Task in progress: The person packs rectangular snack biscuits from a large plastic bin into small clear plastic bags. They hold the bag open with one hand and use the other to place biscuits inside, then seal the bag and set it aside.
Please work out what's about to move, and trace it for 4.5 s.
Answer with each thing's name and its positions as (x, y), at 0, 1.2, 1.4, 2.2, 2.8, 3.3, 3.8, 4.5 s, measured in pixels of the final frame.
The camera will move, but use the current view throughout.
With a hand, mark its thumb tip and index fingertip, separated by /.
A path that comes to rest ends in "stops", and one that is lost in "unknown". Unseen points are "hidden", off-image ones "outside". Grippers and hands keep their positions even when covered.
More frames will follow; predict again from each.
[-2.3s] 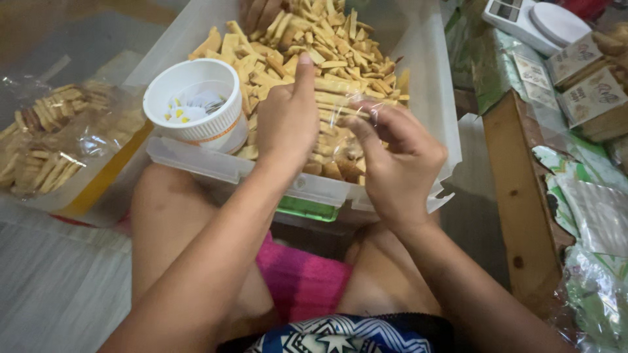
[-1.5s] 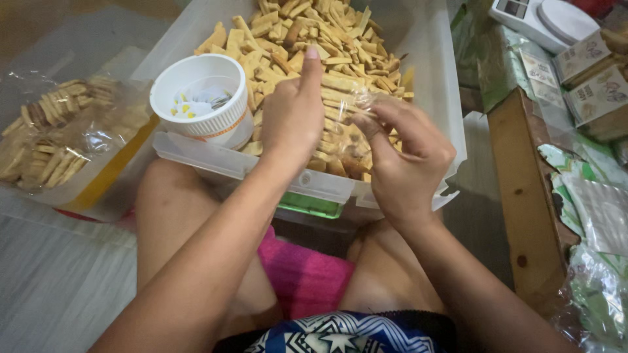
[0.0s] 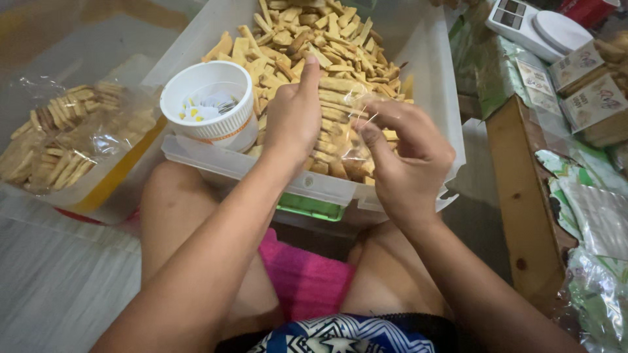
clear bag filled with stacked biscuits: (339, 122) (342, 123) (344, 127) (355, 104) (374, 105) (337, 103) (350, 107) (343, 113)
small white and yellow label: hidden hidden hidden hidden hidden outside (385, 89) (346, 106)
left hand: (311, 57)/(318, 113) (322, 61)/(316, 118) (324, 64)/(323, 118) (343, 64)/(349, 91) (347, 77)/(312, 60) (308, 61)/(325, 95) (325, 63)/(345, 85) (329, 65)/(344, 90)
right hand: (364, 132)/(372, 117) (360, 122)/(371, 115) (358, 127)/(372, 122) (442, 35)/(450, 22) (192, 115)/(189, 103) outside (405, 87)/(405, 91) (366, 108)/(368, 105)

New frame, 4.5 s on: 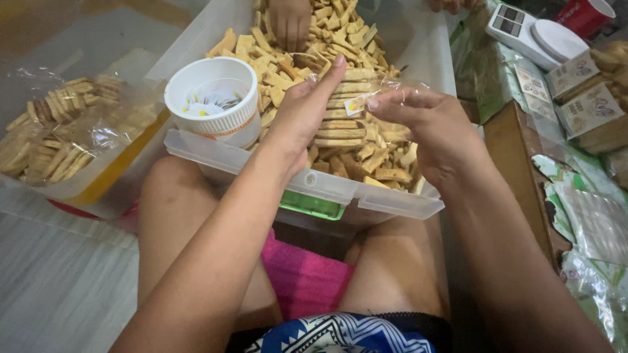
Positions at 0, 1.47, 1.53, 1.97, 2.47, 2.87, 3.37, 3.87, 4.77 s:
clear plastic bag: hidden hidden hidden hidden (509, 133) (406, 95) (369, 86) (371, 75) (367, 84)
left hand: (340, 64)/(352, 89) (205, 43)/(188, 19) (218, 56)/(201, 31) (233, 74)/(204, 30) unknown
right hand: (375, 107)/(376, 104) (532, 102)/(530, 90) (539, 118)/(539, 109) (554, 199)/(582, 208) (520, 135)/(507, 134) (438, 56)/(432, 55) (412, 69)/(406, 63) (382, 119)/(408, 95) (366, 110)/(376, 101)

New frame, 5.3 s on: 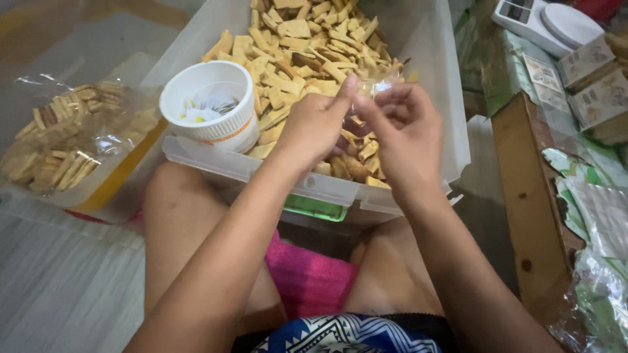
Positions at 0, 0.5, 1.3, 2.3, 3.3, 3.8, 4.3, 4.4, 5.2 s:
clear plastic bag: (371, 90) (372, 91) (378, 91) (383, 94) (405, 105) (388, 98) (374, 88) stops
left hand: (353, 79)/(361, 118) (350, 77)/(361, 119) (360, 85)/(371, 113) (364, 80)/(364, 93) (367, 100)/(370, 95) (368, 107)/(369, 103) (361, 93)/(361, 98) (364, 98)/(365, 102) (363, 95)/(364, 96)
right hand: (360, 105)/(376, 100) (374, 101)/(376, 104) (385, 104)/(383, 108) (407, 94)/(421, 76) (410, 134)/(405, 106) (421, 133)/(416, 93) (387, 83)/(384, 79) (383, 88)/(380, 84) (390, 106)/(380, 86)

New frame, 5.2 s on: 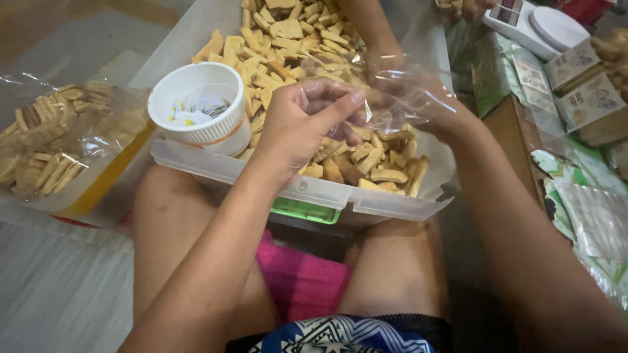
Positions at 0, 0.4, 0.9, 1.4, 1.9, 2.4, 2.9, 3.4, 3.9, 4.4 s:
clear plastic bag: (373, 90) (371, 90) (370, 88) (358, 77) (373, 94) (393, 100) (398, 115) (397, 119) (389, 101) (385, 108)
rectangular biscuit: hidden (358, 176) (360, 178) (460, 103) (433, 92) (431, 112) (390, 133) (390, 135) (391, 122) (392, 131)
left hand: (359, 100)/(360, 100) (358, 97)/(359, 98) (359, 96)/(360, 98) (349, 84)/(352, 89) (361, 99)/(365, 98) (364, 104)/(372, 98) (371, 114)/(377, 98) (377, 129)/(382, 119) stops
right hand: (386, 109)/(376, 89) (372, 185)/(370, 179) (376, 185)/(377, 185) (472, 120)/(465, 114) (477, 96)/(460, 95) (463, 110)/(446, 109) (413, 140)/(402, 126) (401, 140)/(387, 121) (420, 130)/(408, 116) (405, 141)/(396, 126)

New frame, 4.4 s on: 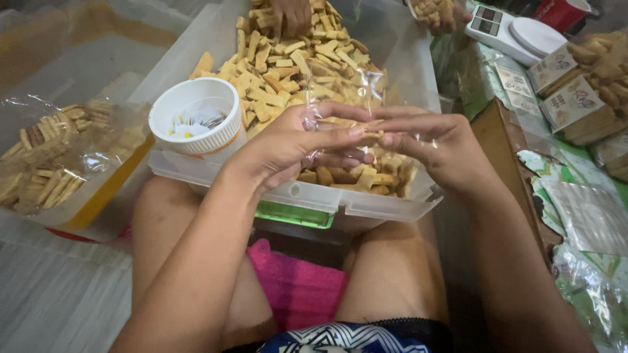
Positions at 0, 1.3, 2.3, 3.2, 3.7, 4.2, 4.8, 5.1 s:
clear plastic bag: (363, 113) (363, 114) (337, 83) (360, 99) (359, 106) (358, 110) (350, 102) (345, 86)
rectangular biscuit: (371, 134) (365, 149) (347, 115) (351, 127) (349, 134) (349, 143) (334, 137) (322, 128)
rectangular biscuit: hidden hidden hidden (388, 101) (351, 115) (356, 130) (337, 129) (325, 121)
left hand: (353, 132)/(365, 122) (351, 132)/(360, 134) (332, 104)/(336, 104) (338, 113)/(347, 114) (339, 114)/(358, 118) (345, 123)/(360, 123) (335, 115)/(347, 114) (320, 101)/(332, 99)
right hand: (384, 144)/(375, 130) (392, 151)/(384, 143) (341, 127)/(333, 118) (416, 107)/(420, 82) (382, 129)/(380, 110) (391, 136)/(385, 119) (374, 122)/(369, 100) (420, 95)/(417, 84)

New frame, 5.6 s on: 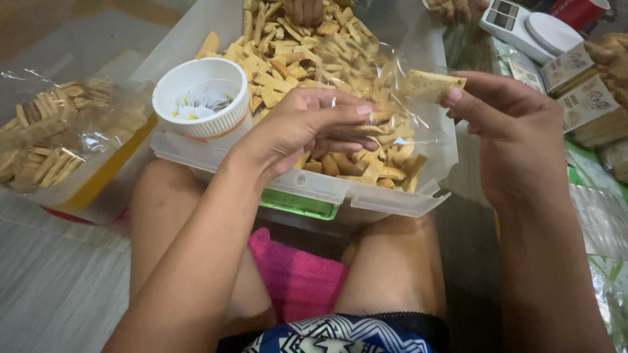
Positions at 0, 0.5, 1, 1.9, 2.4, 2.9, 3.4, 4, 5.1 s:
clear plastic bag: (368, 93) (360, 77) (375, 85) (382, 82) (387, 87) (399, 104) (393, 102) (374, 113) (366, 125)
rectangular biscuit: (353, 131) (348, 120) (357, 130) (347, 125) (353, 132) (353, 137) (354, 142) (349, 145) (342, 161)
rectangular biscuit: (367, 121) (352, 113) (370, 119) (351, 118) (364, 120) (362, 126) (359, 132) (351, 137) (346, 150)
rectangular biscuit: (432, 86) (459, 95) (431, 93) (495, 90) (417, 97) (384, 94) (387, 80) (374, 90) (364, 94)
left hand: (358, 107)/(370, 111) (349, 96)/(366, 91) (362, 112)/(376, 109) (352, 99)/(367, 98) (359, 111)/(372, 110) (370, 129)/(378, 122) (360, 101)/(371, 112) (357, 89)/(368, 99) (357, 98)/(373, 103)
right hand: (452, 98)/(452, 81) (485, 94)/(484, 85) (452, 108)/(456, 84) (515, 99)/(516, 91) (444, 108)/(453, 87) (404, 110)/(412, 85) (404, 99)/(417, 82) (383, 109)/(401, 89) (382, 108)/(399, 91)

